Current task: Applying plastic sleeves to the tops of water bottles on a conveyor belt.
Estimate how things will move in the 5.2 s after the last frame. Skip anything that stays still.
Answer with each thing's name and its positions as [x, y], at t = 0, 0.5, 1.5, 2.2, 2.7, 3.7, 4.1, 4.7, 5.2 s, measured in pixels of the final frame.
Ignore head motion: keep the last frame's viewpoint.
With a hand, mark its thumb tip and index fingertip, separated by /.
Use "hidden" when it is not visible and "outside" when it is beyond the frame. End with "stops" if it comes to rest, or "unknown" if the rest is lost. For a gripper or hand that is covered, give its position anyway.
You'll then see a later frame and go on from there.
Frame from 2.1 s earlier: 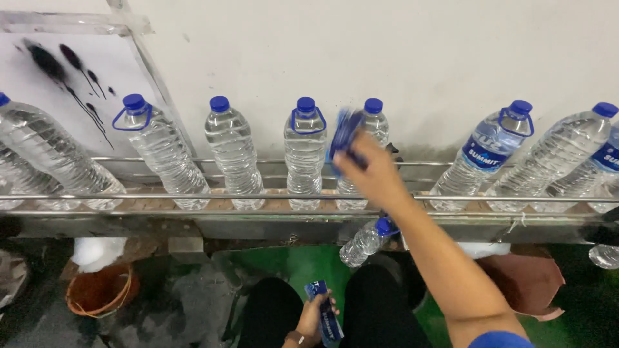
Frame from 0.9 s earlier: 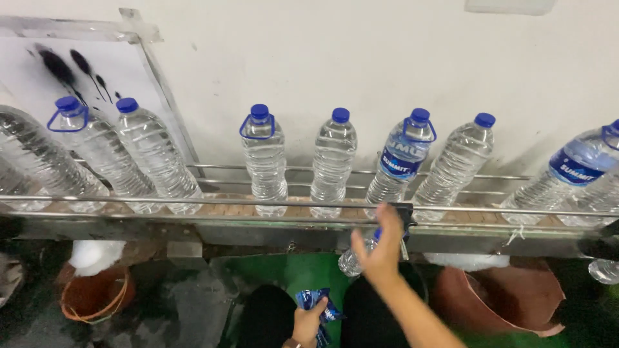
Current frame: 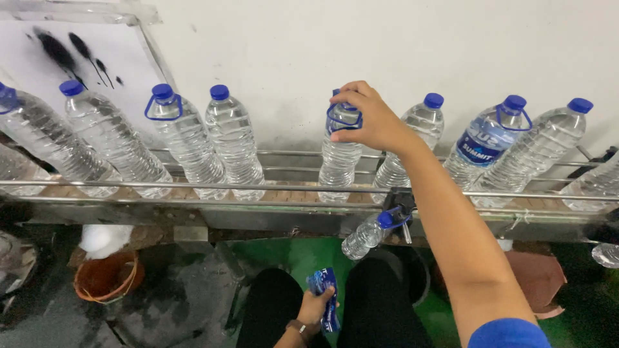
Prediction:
blue Summit sleeve: [343, 116] [386, 143] [548, 144] [548, 144] [548, 144] hidden hidden hidden hidden
blue Summit sleeve: hidden hidden [317, 94] [370, 134] [509, 144] stops
blue Summit sleeve: hidden hidden hidden hidden hidden [355, 115] [395, 125] [476, 144] [476, 144]
right hand: [330, 137]/[330, 103] [369, 162]/[415, 115] [315, 121]/[320, 121] [352, 143]/[411, 94] [339, 243]/[347, 223] [349, 114]/[362, 82] [373, 140]/[423, 89] [351, 255]/[360, 235] [324, 286]/[321, 281]

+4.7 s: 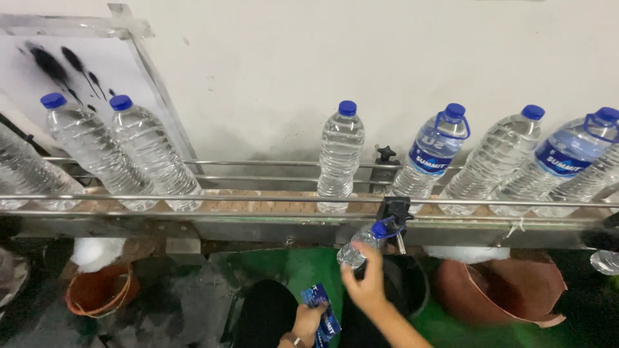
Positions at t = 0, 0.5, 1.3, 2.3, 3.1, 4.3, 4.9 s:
stack of blue plastic sleeves: [322, 312] [322, 315] [315, 312] [325, 309] [327, 316] [317, 268] [338, 301]
blue Summit sleeve: hidden hidden [329, 299] [344, 151] outside stops
blue Summit sleeve: hidden hidden hidden hidden [320, 291] [373, 129] [429, 128]
left hand: [329, 301]/[324, 299] [324, 302]/[323, 300] [322, 294]/[324, 301] [328, 296]/[325, 295] [331, 295]/[326, 292] [319, 254]/[318, 236] [342, 279]/[337, 275]
right hand: [346, 264]/[356, 245] [320, 296]/[317, 292] [331, 292]/[335, 299] [332, 163]/[370, 129] [329, 294]/[327, 284] [357, 147]/[403, 100] [403, 140]/[462, 101]

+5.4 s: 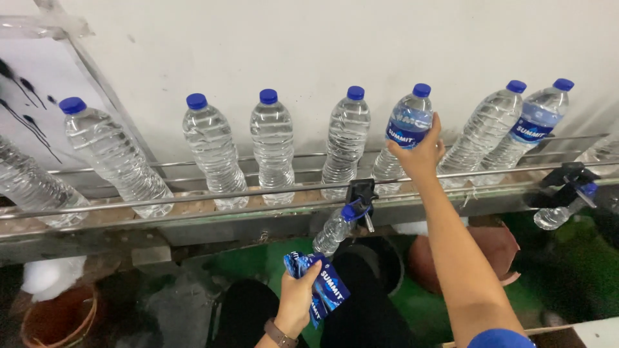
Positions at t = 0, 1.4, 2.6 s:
stack of blue plastic sleeves: [318, 284] [297, 280] [310, 309]
blue Summit sleeve: [408, 127] [498, 124] hidden
blue Summit sleeve: hidden [329, 110] [416, 128]
left hand: [319, 261]/[318, 262] [302, 262]/[301, 256] [315, 297]/[325, 299]
right hand: [389, 142]/[435, 114] [318, 132]/[336, 86] [221, 123]/[216, 94]

